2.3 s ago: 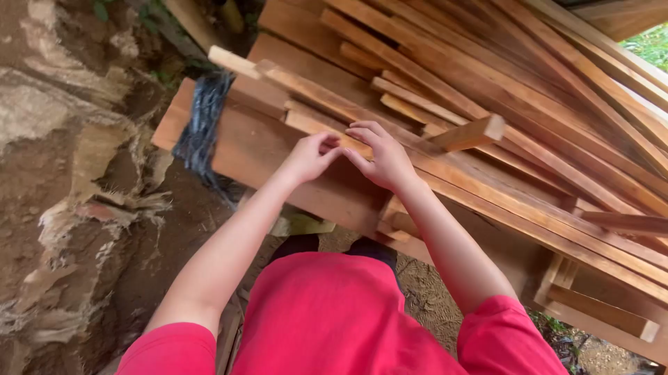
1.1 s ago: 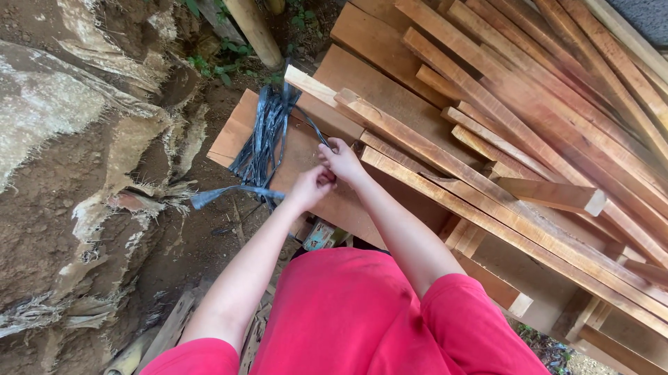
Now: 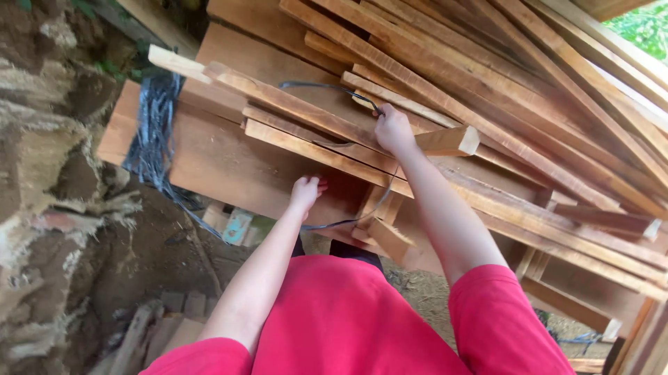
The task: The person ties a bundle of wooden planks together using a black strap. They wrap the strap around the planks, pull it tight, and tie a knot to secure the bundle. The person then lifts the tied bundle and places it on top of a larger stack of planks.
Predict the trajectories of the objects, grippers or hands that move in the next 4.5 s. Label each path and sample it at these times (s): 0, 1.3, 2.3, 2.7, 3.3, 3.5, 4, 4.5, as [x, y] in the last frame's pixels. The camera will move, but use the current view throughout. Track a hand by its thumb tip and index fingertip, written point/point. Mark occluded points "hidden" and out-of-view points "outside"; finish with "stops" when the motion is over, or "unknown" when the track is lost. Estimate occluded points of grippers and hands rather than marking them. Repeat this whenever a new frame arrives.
black plastic strap: [392, 179] [364, 169] [401, 114] [384, 144] [386, 138] [386, 134] [376, 139] [376, 139]
left hand: [320, 176]/[315, 176] [363, 193]/[362, 201] [416, 181]/[410, 206] [405, 89]/[395, 110] [379, 125]/[373, 129] [390, 116]/[389, 119] [387, 135]/[383, 134] [383, 136]/[379, 134]
right hand: [382, 116]/[374, 115] [390, 130]/[374, 119] [389, 119]/[381, 131] [384, 132]/[381, 130] [390, 120]/[389, 135] [391, 118]/[387, 130] [387, 121]/[394, 122] [388, 136]/[386, 140]

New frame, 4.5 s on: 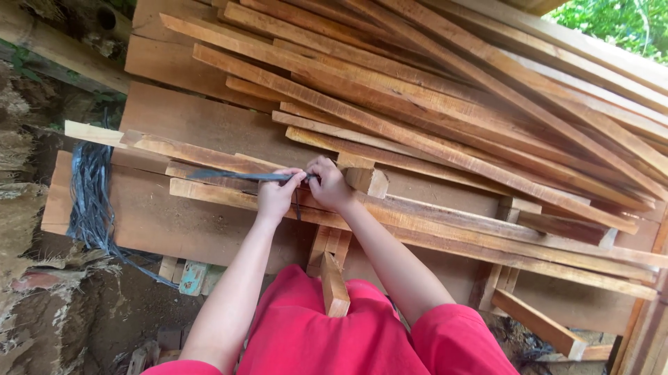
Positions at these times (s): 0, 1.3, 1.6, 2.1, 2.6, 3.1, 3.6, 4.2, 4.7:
black plastic strap: [297, 180] [307, 180] [298, 186] [301, 173] [305, 185] [305, 192] [295, 201] [311, 178] [317, 189]
left hand: [305, 176]/[302, 174] [282, 186]/[299, 207] [306, 179]/[311, 209] [291, 131]/[302, 162] [314, 189]/[311, 217] [308, 210]/[312, 225] [303, 194]/[305, 180] [312, 186]/[305, 199] [318, 190]/[308, 199]
right hand: [311, 176]/[308, 181] [314, 146]/[307, 156] [307, 155]/[308, 160] [309, 148]/[309, 155] [304, 148]/[299, 155] [305, 150]/[305, 156] [303, 150]/[301, 156] [300, 149]/[302, 158] [305, 150]/[310, 158]

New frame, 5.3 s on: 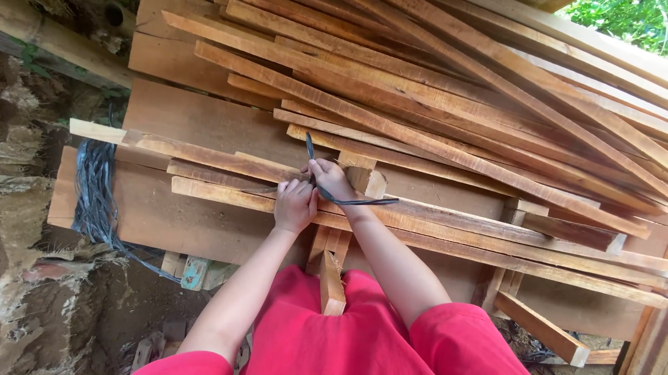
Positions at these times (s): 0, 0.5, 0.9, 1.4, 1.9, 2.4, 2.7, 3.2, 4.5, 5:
black plastic strap: [317, 189] [317, 174] [303, 153] [314, 171] [313, 190] [312, 186] [314, 181] [307, 171] [304, 174] [302, 157]
left hand: [317, 188]/[310, 199] [318, 186]/[310, 199] [306, 153]/[310, 170] [314, 186]/[307, 204] [313, 194]/[309, 202] [318, 199]/[314, 208] [312, 188]/[312, 203] [311, 157]/[314, 178] [292, 163]/[302, 172] [307, 135]/[303, 148]
right hand: [312, 163]/[309, 178] [307, 161]/[309, 169] [309, 159]/[310, 165] [317, 157]/[311, 159] [307, 170]/[310, 178] [309, 163]/[309, 170] [308, 159]/[306, 167] [320, 171]/[320, 174] [306, 156]/[311, 151] [304, 162]/[300, 164]

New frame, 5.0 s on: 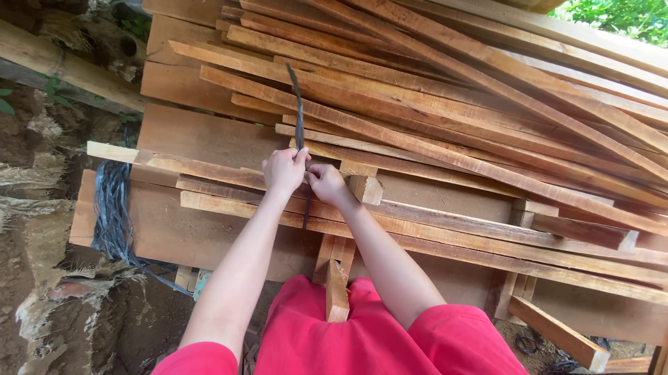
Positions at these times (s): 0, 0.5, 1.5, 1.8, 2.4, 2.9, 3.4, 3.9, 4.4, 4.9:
black plastic strap: [305, 172] [308, 180] [310, 179] [311, 179] [311, 179] [312, 181] [313, 183] [311, 182] [308, 188] [305, 186]
left hand: [308, 150]/[305, 163] [301, 184]/[297, 183] [309, 174]/[303, 173] [309, 175]/[305, 174] [309, 171]/[304, 171] [304, 153]/[302, 160] [311, 141]/[314, 152] [300, 141]/[310, 150] [301, 138]/[308, 149] [304, 131]/[311, 143]
right hand: [308, 177]/[303, 178] [310, 168]/[308, 176] [317, 173]/[319, 170] [315, 177]/[313, 176] [312, 181]/[316, 177] [324, 197]/[326, 196] [322, 192]/[327, 196] [328, 185]/[322, 184] [316, 198]/[314, 204] [319, 202]/[314, 201]

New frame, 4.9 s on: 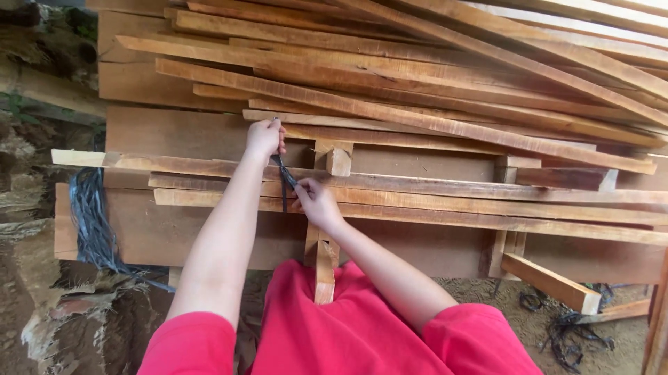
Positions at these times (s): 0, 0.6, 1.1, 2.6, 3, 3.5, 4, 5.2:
black plastic strap: [285, 175] [281, 196] stops
black plastic strap: hidden hidden hidden hidden [79, 247] [107, 229] [179, 262] [409, 311]
left hand: [276, 120]/[284, 131] [320, 217]/[297, 190] [327, 226]/[293, 189] [113, 263]/[116, 256] [101, 267]/[102, 258] [147, 263]/[143, 258] [136, 242]/[140, 239] [361, 248]/[359, 239]
right hand: [298, 188]/[294, 188] [329, 233]/[328, 196] [333, 232]/[328, 199] [150, 238]/[158, 224] [101, 251]/[114, 234] [105, 234]/[116, 227] [125, 234]/[133, 236] [429, 259]/[421, 257]

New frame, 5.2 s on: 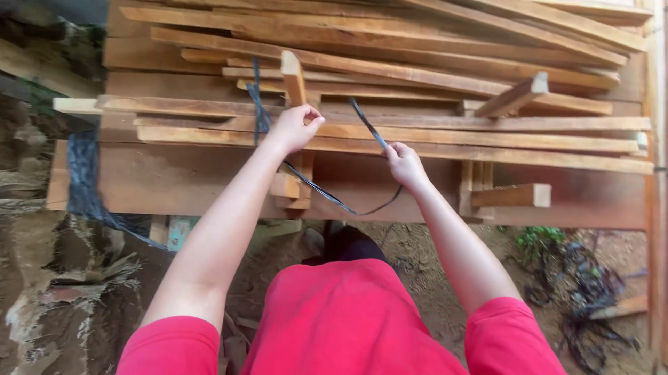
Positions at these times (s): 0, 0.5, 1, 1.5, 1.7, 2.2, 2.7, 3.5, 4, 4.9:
black plastic strap: [376, 206] [424, 209] [404, 194] [419, 209] [421, 194] [435, 179] [445, 192] [436, 115] [417, 107] [424, 106]
left hand: [319, 123]/[318, 121] [389, 131]/[388, 130] [400, 108]/[397, 101] [408, 110]/[398, 108] [419, 113]/[405, 121] [438, 94]/[435, 100] [432, 110]/[427, 111] [428, 104]/[420, 116] [425, 92]/[423, 98] [407, 79]/[412, 84]
right hand: [387, 149]/[382, 154] [429, 151]/[420, 152] [419, 179]/[416, 184] [417, 175]/[412, 173] [417, 171]/[416, 167] [422, 163]/[416, 179] [431, 150]/[428, 166] [456, 115]/[448, 109] [418, 109]/[418, 107] [428, 102]/[424, 100]

